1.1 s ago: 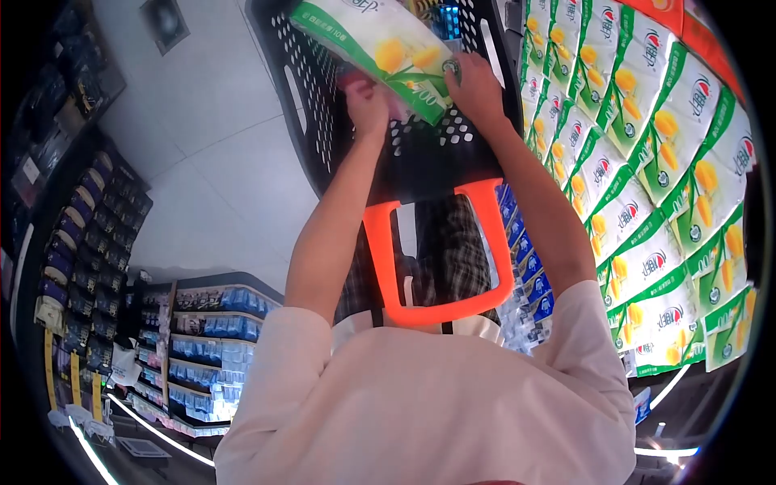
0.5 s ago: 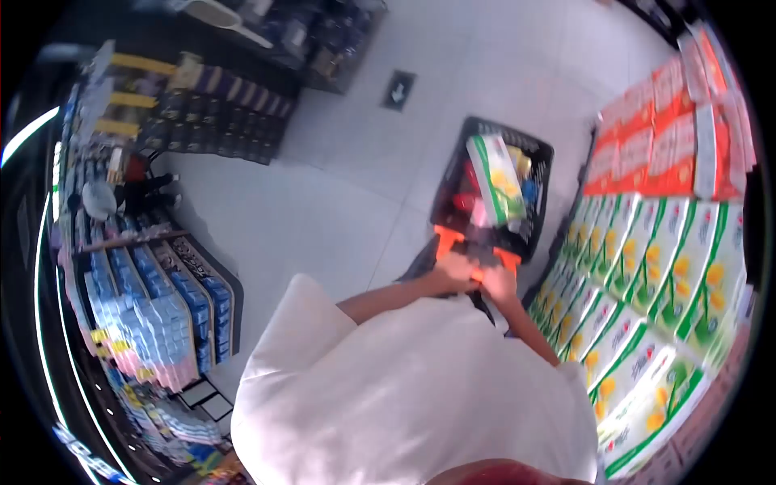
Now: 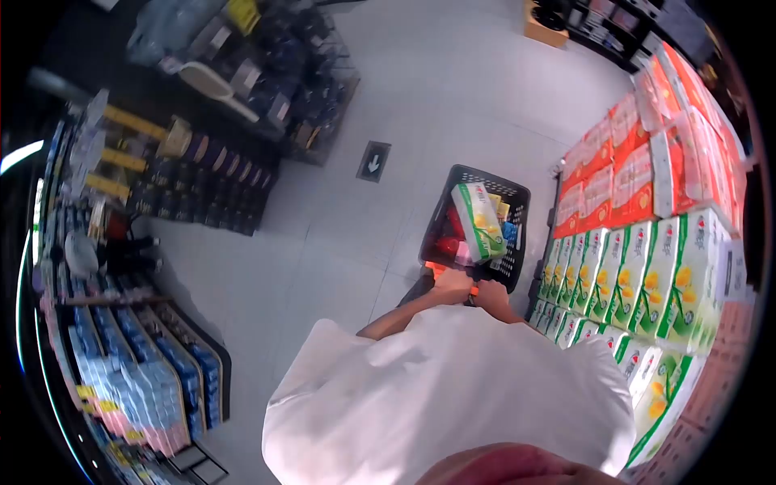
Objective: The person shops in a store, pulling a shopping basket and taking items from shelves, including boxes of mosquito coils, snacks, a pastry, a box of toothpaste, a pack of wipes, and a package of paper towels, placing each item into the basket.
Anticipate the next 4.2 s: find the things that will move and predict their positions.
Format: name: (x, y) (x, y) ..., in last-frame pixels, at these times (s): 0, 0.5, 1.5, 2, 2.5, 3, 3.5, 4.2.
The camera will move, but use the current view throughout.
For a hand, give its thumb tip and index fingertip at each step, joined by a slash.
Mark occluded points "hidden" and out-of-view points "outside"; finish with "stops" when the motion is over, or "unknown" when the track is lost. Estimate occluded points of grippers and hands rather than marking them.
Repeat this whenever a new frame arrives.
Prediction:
black shopping basket with orange handle: (477, 228) (506, 173) (550, 84) (564, 52) (588, 45) (613, 45) (632, 52) (661, 72)
green and white paper towel package: (479, 221) (508, 164) (554, 77) (564, 45) (590, 39) (615, 42) (635, 47) (665, 70)
pink pack of wipes: (464, 252) (491, 193) (542, 91) (552, 52) (579, 43) (602, 39) (623, 42) (656, 65)
left hand: (464, 292)/(460, 289) (485, 223)/(477, 215) (532, 100)/(526, 99) (553, 61)/(548, 60) (572, 45)/(568, 43) (592, 35)/(590, 36) (618, 39)/(616, 39) (650, 60)/(649, 59)
right hand: (475, 295)/(481, 294) (491, 229)/(495, 230) (539, 103)/(541, 107) (556, 71)/(559, 77) (575, 48)/(577, 53) (595, 38)/(597, 41) (618, 45)/(619, 48) (651, 65)/(652, 69)

